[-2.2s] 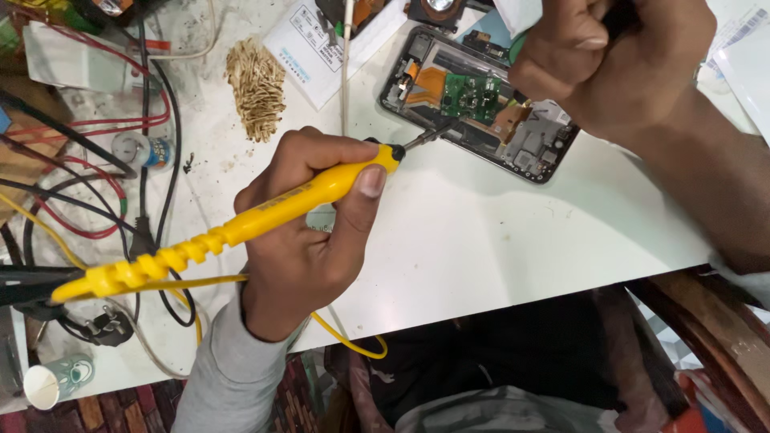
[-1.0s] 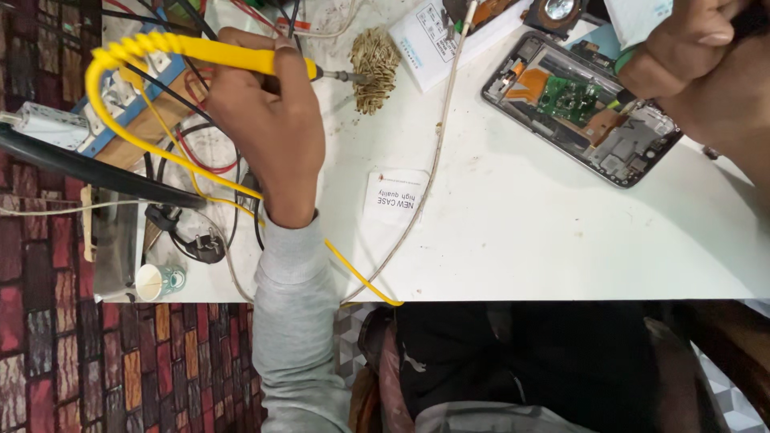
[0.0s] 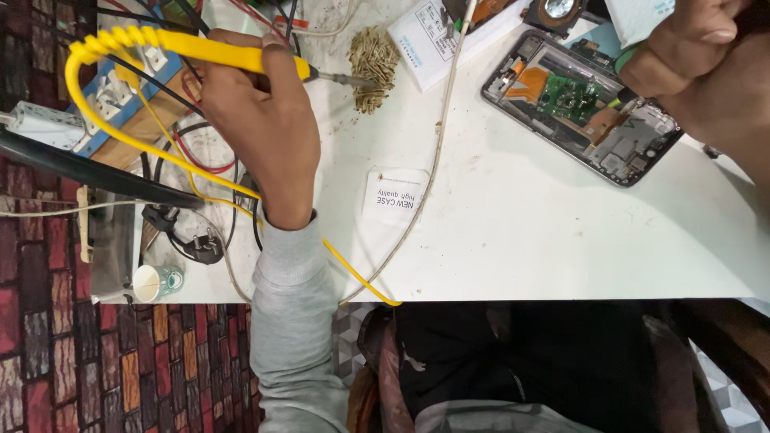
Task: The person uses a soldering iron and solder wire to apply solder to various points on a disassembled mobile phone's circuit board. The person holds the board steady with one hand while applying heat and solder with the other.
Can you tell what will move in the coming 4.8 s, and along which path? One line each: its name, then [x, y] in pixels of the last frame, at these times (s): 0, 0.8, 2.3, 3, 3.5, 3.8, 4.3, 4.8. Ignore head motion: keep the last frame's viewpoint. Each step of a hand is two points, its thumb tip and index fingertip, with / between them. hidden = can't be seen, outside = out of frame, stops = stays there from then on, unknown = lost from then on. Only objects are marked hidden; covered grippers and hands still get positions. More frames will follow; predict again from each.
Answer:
yellow soldering iron: [235, 57] [238, 55] [389, 154] [397, 162] [402, 165] [403, 160] [403, 165] [404, 159]
black and green screwdriver: [626, 96] [620, 98] [747, 30] [741, 31] [739, 34] hidden hidden hidden
left hand: [270, 37]/[273, 55] [273, 33]/[279, 54] [453, 140]/[440, 133] [461, 148]/[449, 140] [470, 151]/[455, 142] [468, 148]/[453, 136] [467, 155]/[450, 148] [465, 150]/[448, 134]
right hand: outside/[715, 53] [769, 14]/[706, 58] outside/[711, 56] outside/[703, 62] outside/[707, 64] outside/[705, 67] outside/[696, 64] outside/[693, 66]

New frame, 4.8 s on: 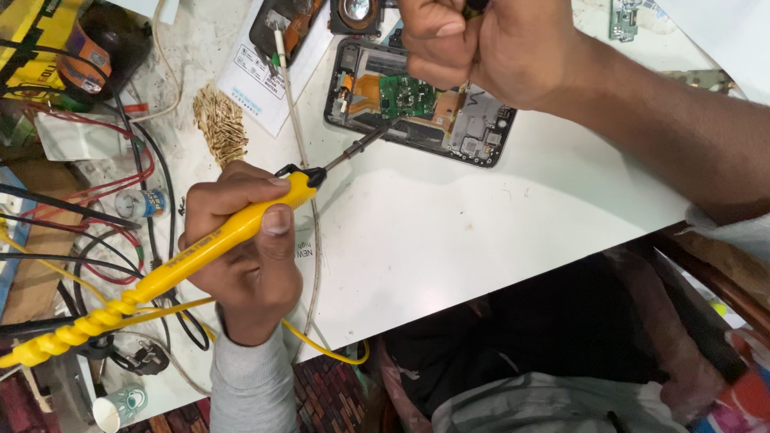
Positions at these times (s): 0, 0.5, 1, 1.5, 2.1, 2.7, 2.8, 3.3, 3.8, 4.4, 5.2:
yellow soldering iron: [221, 239] [226, 244] [226, 227] [227, 225] [224, 242] [225, 243] [228, 246] [236, 235] [236, 197] [106, 225] [78, 253]
left hand: [284, 203]/[268, 189] [293, 203]/[279, 198] [296, 184]/[284, 177] [296, 181]/[284, 178] [287, 202]/[271, 190] [287, 199]/[270, 191] [290, 201]/[275, 193] [303, 190]/[289, 183] [325, 163]/[316, 159] [150, 187]/[165, 181] [91, 218]/[107, 230]
right hand: outside/[468, 34] outside/[473, 34] outside/[467, 35] outside/[467, 34] outside/[462, 33] outside/[463, 41] outside/[463, 38] outside/[466, 38] outside/[485, 38] outside/[494, 29] [485, 6]/[505, 2]

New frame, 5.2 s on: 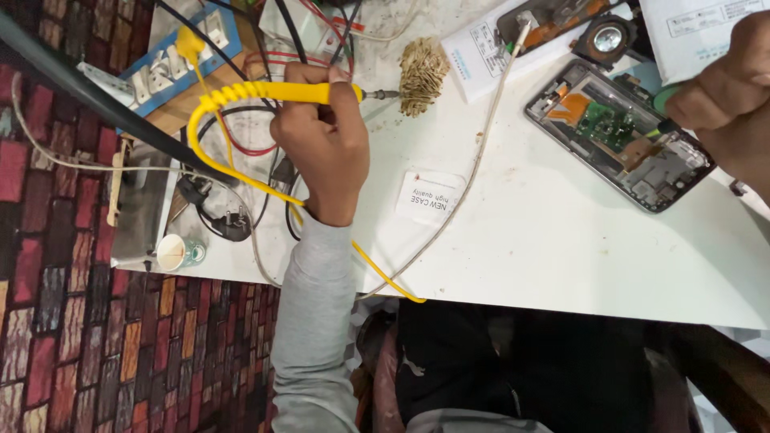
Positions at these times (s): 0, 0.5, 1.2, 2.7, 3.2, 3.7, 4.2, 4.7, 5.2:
yellow soldering iron: [307, 93] [303, 85] [307, 82] [369, 138] [451, 199] [448, 199] [445, 196] stops
black and green screwdriver: [665, 127] [669, 122] [670, 118] hidden hidden hidden hidden hidden outside
left hand: [336, 72]/[336, 89] [337, 67]/[339, 84] [341, 61]/[344, 80] [407, 126]/[391, 104] [500, 194]/[489, 166] [498, 191]/[485, 165] [500, 185]/[488, 163] [503, 178]/[496, 157] [502, 181]/[498, 161]
right hand: [676, 93]/[700, 97] [730, 60]/[727, 90] [731, 43]/[736, 83] outside outside outside outside outside outside

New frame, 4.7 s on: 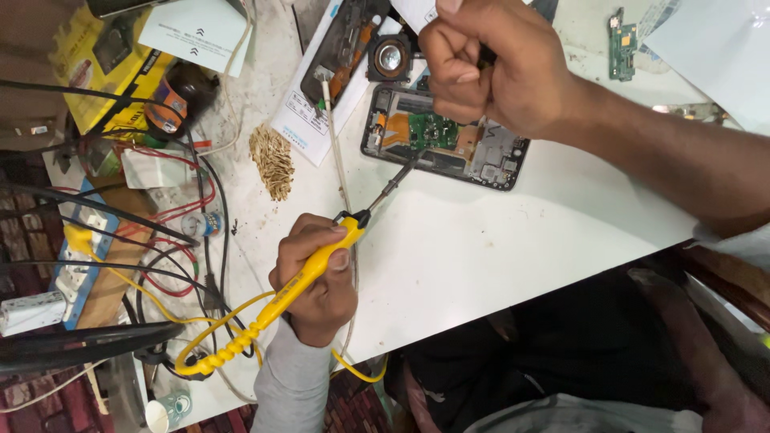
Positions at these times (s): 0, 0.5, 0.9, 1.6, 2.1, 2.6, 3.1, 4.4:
yellow soldering iron: [303, 279] [314, 274] [297, 285] [355, 250] [303, 257] [266, 272] [261, 290] [250, 296]
black and green screwdriver: hidden [487, 65] [485, 82] [476, 40] [500, 14] hidden hidden hidden
left hand: [343, 244]/[332, 228] [351, 242]/[339, 227] [327, 260]/[314, 242] [354, 257]/[352, 248] [317, 241]/[307, 224] [286, 245]/[277, 224] [280, 255]/[272, 235] [273, 263]/[266, 243]
right hand: outside/[481, 75] [454, 0]/[492, 82] [477, 37]/[501, 103] [408, 197]/[426, 184] [425, 151]/[407, 139] outside outside [439, 3]/[491, 70]

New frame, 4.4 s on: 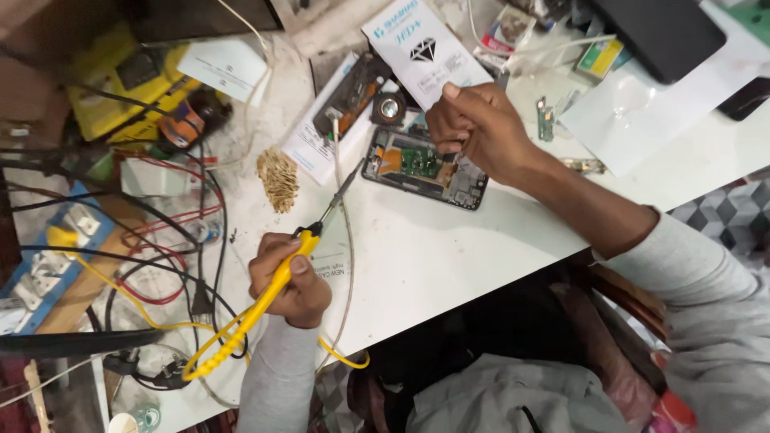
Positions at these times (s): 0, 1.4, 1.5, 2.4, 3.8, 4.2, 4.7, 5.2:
yellow soldering iron: [274, 286] [285, 290] [307, 284] [312, 261] [314, 269] [326, 272] stops
left hand: [299, 258]/[288, 243] [313, 266]/[299, 249] [335, 264]/[322, 245] [344, 231]/[338, 223] [343, 241]/[331, 232] [357, 242]/[344, 230] stops

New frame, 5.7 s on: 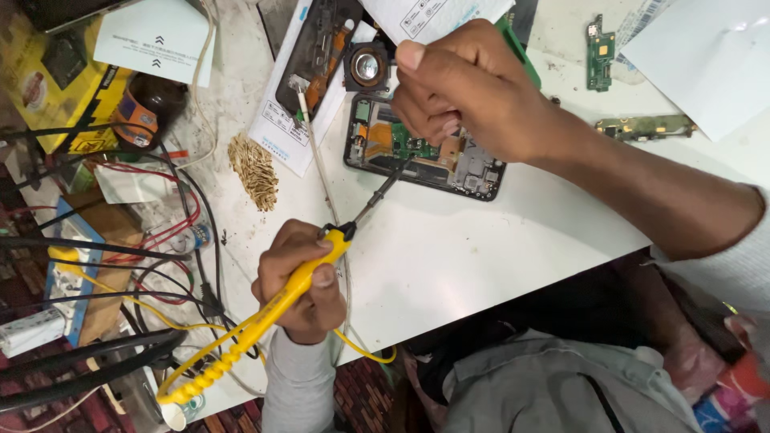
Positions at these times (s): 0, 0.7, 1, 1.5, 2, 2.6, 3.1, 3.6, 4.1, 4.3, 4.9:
yellow soldering iron: [294, 289] [284, 265] [274, 279] [281, 284] [288, 284] [315, 306] [294, 314] [274, 308] [303, 316] [316, 321] [340, 314]
left hand: [327, 261]/[316, 244] [341, 221]/[332, 215] [322, 238]/[312, 223] [333, 239]/[321, 227] [341, 240]/[328, 227] [360, 255]/[348, 244] [334, 275]/[323, 251] [317, 275]/[304, 245] [346, 271]/[328, 252] [363, 272]/[337, 255] [383, 268]/[359, 252]
right hand: [410, 50]/[474, 102] [428, 38]/[484, 98] [426, 38]/[483, 101] [428, 35]/[478, 102] [425, 34]/[473, 101] [421, 33]/[470, 101] [432, 26]/[483, 91] [430, 26]/[481, 92] [427, 18]/[484, 90] [430, 12]/[483, 85] [461, 19]/[467, 94]

